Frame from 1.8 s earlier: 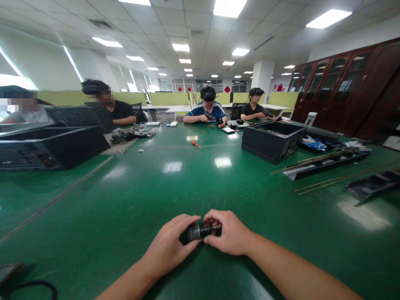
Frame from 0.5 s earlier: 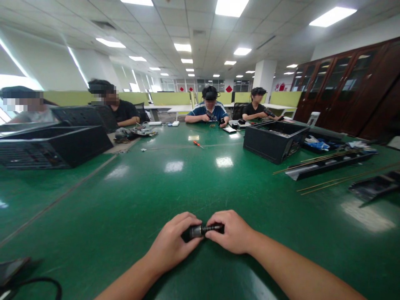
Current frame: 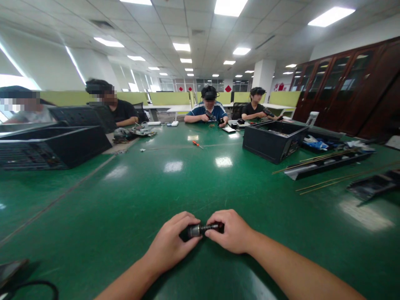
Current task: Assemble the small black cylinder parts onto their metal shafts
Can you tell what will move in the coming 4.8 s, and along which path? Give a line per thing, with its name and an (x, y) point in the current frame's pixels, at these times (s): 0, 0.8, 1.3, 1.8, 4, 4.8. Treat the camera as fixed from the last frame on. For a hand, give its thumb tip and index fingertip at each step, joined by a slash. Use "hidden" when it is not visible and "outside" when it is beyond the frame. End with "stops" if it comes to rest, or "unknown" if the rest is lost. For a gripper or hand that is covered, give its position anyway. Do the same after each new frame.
left hand: (197, 234)/(201, 225) (196, 233)/(200, 224) (194, 232)/(198, 222) (192, 231)/(195, 220) unknown
right hand: (208, 234)/(207, 231) (209, 231)/(209, 229) (211, 230)/(210, 228) (211, 228)/(211, 226) (209, 239)/(198, 243) (204, 244)/(196, 229)

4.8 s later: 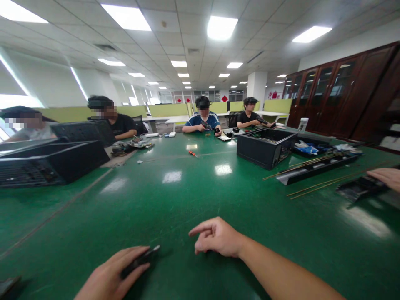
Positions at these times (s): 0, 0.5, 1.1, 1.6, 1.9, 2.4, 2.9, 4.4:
black and silver cylinder with metal shaft: hidden (192, 241) (190, 242) (189, 240) (189, 238) (189, 238) (188, 238) (184, 234)
right hand: (194, 252)/(188, 238) (199, 243)/(197, 236) (200, 245)/(198, 242) (200, 242)/(198, 239) (201, 241)/(199, 237) (202, 241)/(201, 237) (202, 240)/(201, 236) (205, 233)/(204, 231)

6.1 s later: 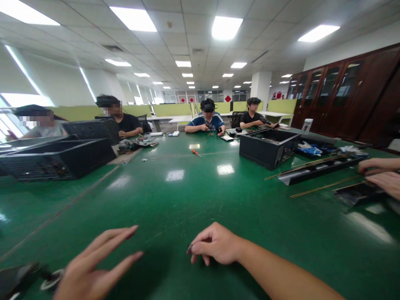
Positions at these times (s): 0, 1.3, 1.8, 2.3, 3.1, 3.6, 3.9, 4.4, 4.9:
black and silver cylinder with metal shaft: (53, 279) (53, 279) (109, 253) (142, 237) (194, 229) stops
right hand: (190, 251)/(187, 257) (192, 242)/(191, 250) (192, 244)/(190, 250) (196, 239)/(191, 229) (205, 235)/(199, 217) (205, 235)/(201, 226) (203, 232)/(201, 229) (202, 228)/(202, 235) (202, 228)/(204, 235)

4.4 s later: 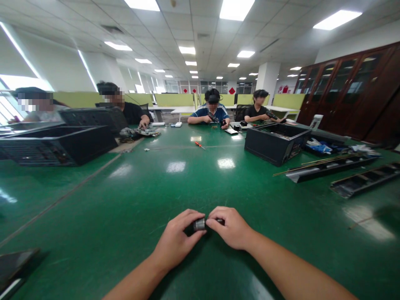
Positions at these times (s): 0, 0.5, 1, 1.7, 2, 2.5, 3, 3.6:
right hand: (207, 222)/(207, 229) (208, 221)/(209, 229) (208, 221)/(209, 229) (208, 221)/(209, 229) (209, 220)/(210, 228) (209, 220)/(212, 228) (211, 217)/(214, 226) (213, 217)/(217, 226)

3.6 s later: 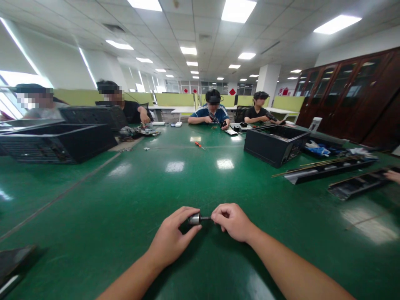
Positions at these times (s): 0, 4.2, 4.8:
black and silver cylinder with metal shaft: (194, 219) (135, 232) (198, 224)
left hand: (199, 226)/(202, 213) (148, 237)/(147, 219) (201, 229)/(207, 219)
right hand: (212, 216)/(216, 225) (207, 225)/(201, 213) (212, 229)/(206, 216)

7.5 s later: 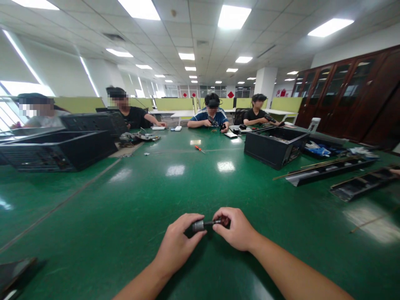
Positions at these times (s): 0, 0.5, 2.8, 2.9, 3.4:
black and silver cylinder with metal shaft: (198, 226) (197, 222) (82, 260) (82, 260) hidden
right hand: (216, 227)/(213, 224) (216, 224)/(215, 222) (206, 234)/(201, 237) (207, 234)/(201, 237) (207, 239)/(201, 237)

